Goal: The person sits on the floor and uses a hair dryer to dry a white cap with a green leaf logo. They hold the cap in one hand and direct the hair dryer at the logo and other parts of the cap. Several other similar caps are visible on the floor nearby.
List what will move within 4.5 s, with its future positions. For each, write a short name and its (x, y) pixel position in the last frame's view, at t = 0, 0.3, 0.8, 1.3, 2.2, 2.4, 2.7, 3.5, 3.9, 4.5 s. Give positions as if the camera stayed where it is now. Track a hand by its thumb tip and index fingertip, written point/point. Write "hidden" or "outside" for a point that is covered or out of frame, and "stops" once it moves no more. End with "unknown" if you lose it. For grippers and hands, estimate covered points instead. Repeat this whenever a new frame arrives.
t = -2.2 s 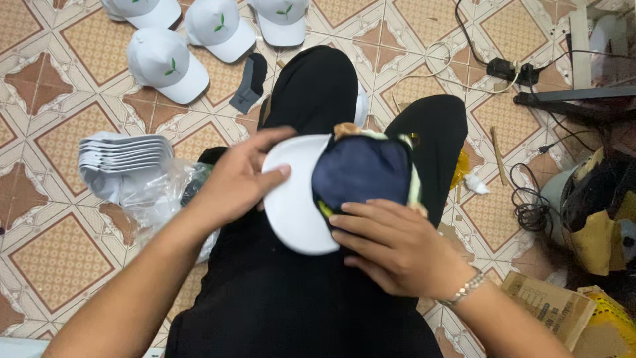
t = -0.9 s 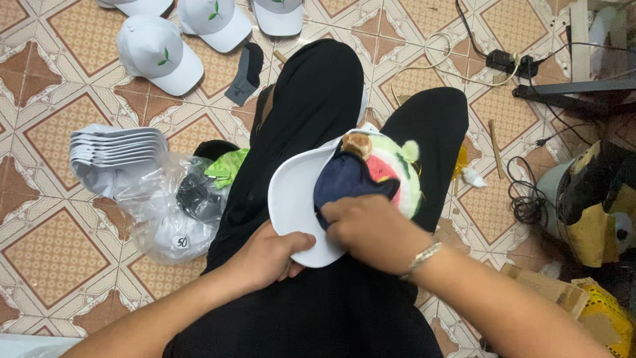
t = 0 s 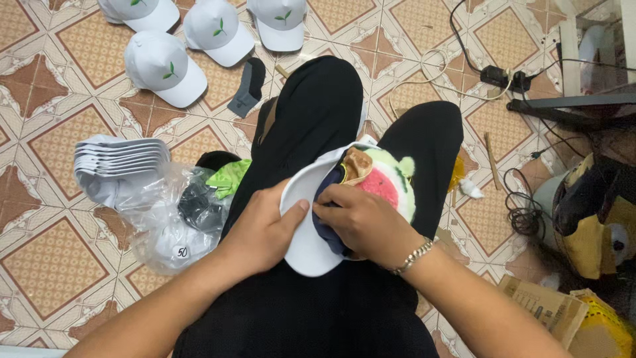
white cap with green leaf logo: (310, 207) (331, 199) (356, 240) (361, 242) (352, 223) (356, 202) (398, 146) outside (339, 6) (356, 3)
white handheld hair dryer: (368, 141) (368, 141) (368, 141) (368, 141) hidden hidden hidden (363, 178) (358, 187) (502, 82)
navy blue fabric pad: (331, 204) (330, 233) hidden hidden hidden hidden hidden hidden hidden hidden
left hand: (312, 203)/(319, 181) (320, 231)/(336, 179) (352, 351)/(399, 315) (348, 224)/(336, 161) (338, 196)/(331, 153) (329, 178)/(308, 150) (281, 167)/(361, 145) (320, 46)/(324, 32) (334, 40)/(339, 22) (349, 42)/(353, 28)
right hand: (328, 221)/(318, 212) (326, 214)/(327, 210) (370, 234)/(392, 186) (376, 231)/(395, 189) (379, 213)/(413, 177) (394, 199)/(450, 165) (439, 147)/(501, 113) (348, 199)/(354, 197) (353, 207)/(362, 201) (494, 109)/(486, 95)

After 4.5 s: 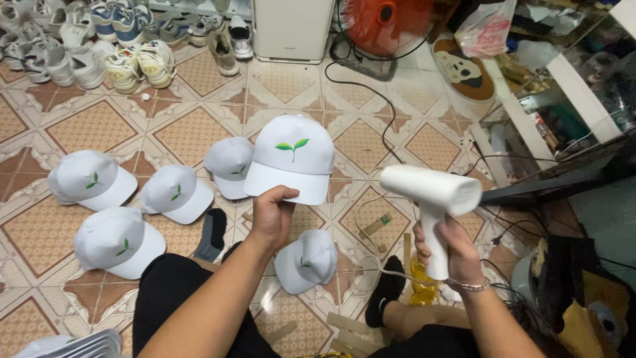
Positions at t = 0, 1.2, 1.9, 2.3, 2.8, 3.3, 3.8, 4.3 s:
white cap with green leaf logo: (290, 159) (317, 173) (315, 170) (313, 172) (310, 175) (313, 178) (313, 181) (311, 185)
white handheld hair dryer: (431, 199) (384, 208) (395, 199) (388, 203) (375, 212) (376, 213) (389, 203) (393, 200)
left hand: (291, 192)/(292, 177) (320, 215)/(325, 201) (314, 213)/(316, 188) (308, 214)/(314, 188) (309, 218)/(315, 194) (311, 222)/(318, 201) (312, 223)/(319, 208) (306, 221)/(313, 214)
right hand: (433, 228)/(422, 212) (364, 238)/(373, 227) (366, 234)/(371, 220) (363, 236)/(369, 221) (357, 242)/(361, 231) (354, 246)/(360, 231) (362, 237)/(366, 225) (366, 237)/(368, 221)

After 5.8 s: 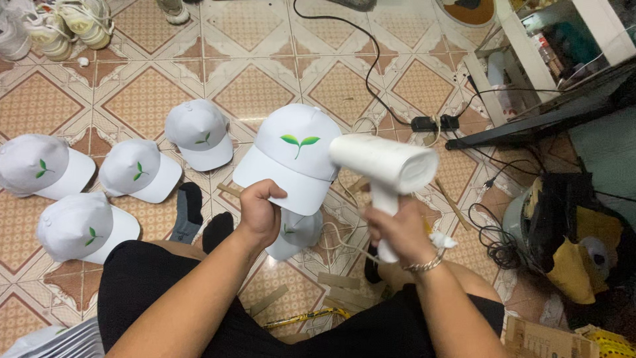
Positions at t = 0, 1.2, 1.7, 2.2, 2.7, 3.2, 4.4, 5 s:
white cap with green leaf logo: (290, 158) (292, 149) (291, 154) (294, 158) (298, 162) (299, 167) (289, 163) (293, 168)
white handheld hair dryer: (384, 172) (366, 185) (368, 182) (384, 167) (400, 164) (397, 168) (377, 178) (396, 164)
left hand: (279, 191)/(287, 180) (297, 197)/(298, 170) (295, 201)/(300, 181) (299, 204)/(304, 198) (291, 208)/(296, 204) (284, 208)/(289, 208) (280, 207)/(285, 210) (277, 209)/(286, 206)
right hand: (358, 213)/(363, 194) (345, 222)/(352, 199) (352, 221)/(358, 192) (359, 208)/(365, 188) (376, 206)/(378, 186) (381, 214)/(380, 191) (369, 220)/(369, 197) (372, 213)/(375, 190)

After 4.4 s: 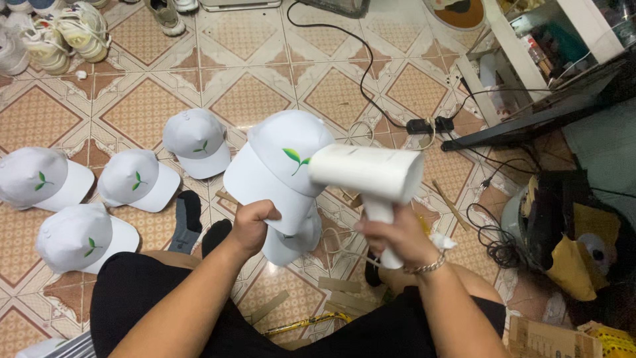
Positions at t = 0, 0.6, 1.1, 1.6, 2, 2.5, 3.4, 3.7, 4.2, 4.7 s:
white handheld hair dryer: (370, 181) (387, 167) (384, 175) (363, 188) (363, 186) (380, 166) (370, 181) (370, 179) (355, 187) (372, 174)
left hand: (275, 214)/(280, 216) (272, 216)/(281, 212) (276, 215)/(282, 216) (274, 212)/(282, 209) (279, 214)/(282, 221) (281, 217)/(283, 225) (276, 218)/(286, 215) (276, 213)/(287, 209) (268, 203)/(277, 181) (275, 203)/(281, 189)
right hand: (363, 223)/(363, 200) (366, 216)/(368, 193) (365, 221)/(370, 199) (359, 229)/(365, 204) (357, 227)/(361, 206) (361, 215)/(365, 200) (360, 219)/(364, 204) (357, 222)/(363, 203) (353, 226)/(359, 204) (349, 218)/(357, 200)

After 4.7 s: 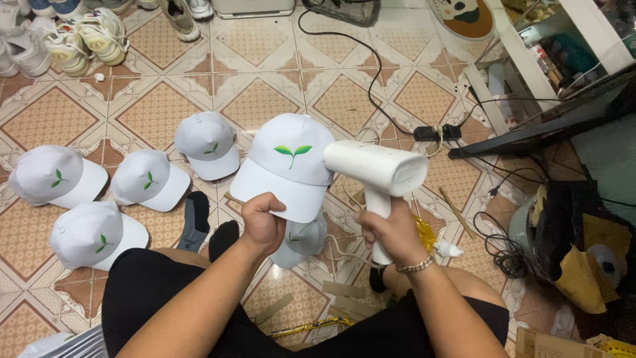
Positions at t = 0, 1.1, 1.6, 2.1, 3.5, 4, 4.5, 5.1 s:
white cap with green leaf logo: (285, 166) (294, 173) (290, 175) (293, 174) (323, 184) (325, 182) (331, 199) (328, 196)
white handheld hair dryer: (376, 177) (391, 171) (380, 185) (396, 166) (409, 144) (443, 138) (410, 146) (410, 152)
left hand: (278, 205)/(284, 191) (280, 216)/(282, 222) (279, 220)/(284, 221) (275, 217)/(285, 212) (319, 223)/(329, 195) (311, 225)/(324, 198) (296, 243)/(321, 209) (306, 225)/(316, 201)
right hand: (351, 221)/(360, 203) (372, 214)/(376, 200) (375, 221)/(378, 203) (377, 214)/(381, 195) (353, 185)/(370, 151) (397, 159)/(407, 157) (390, 165)/(376, 154) (389, 182)/(395, 162)

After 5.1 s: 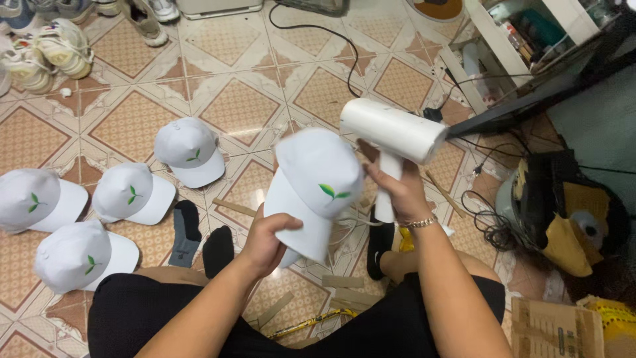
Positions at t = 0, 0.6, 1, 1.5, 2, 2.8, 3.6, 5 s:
white cap with green leaf logo: (314, 191) (295, 164) (294, 167) (286, 165) (287, 161) (281, 163) (285, 169) (292, 178)
white handheld hair dryer: (393, 139) (376, 163) (372, 164) (355, 178) (342, 192) (350, 185) (360, 172) (421, 152)
watermelon plush toy: hidden (257, 153) (253, 159) (251, 160) (247, 158) (239, 158) (243, 159) hidden
left hand: (295, 223)/(303, 197) (298, 215)/(298, 200) (298, 218)/(298, 201) (299, 221)/(299, 197) (296, 222)/(298, 198) (291, 222)/(292, 205) (290, 226)/(292, 210) (268, 210)/(281, 192)
right hand: (373, 171)/(378, 150) (355, 199)/(364, 191) (349, 202)/(360, 197) (340, 216)/(349, 201) (344, 227)/(349, 210) (347, 223)/(353, 207) (353, 220)/(357, 207) (395, 195)/(399, 185)

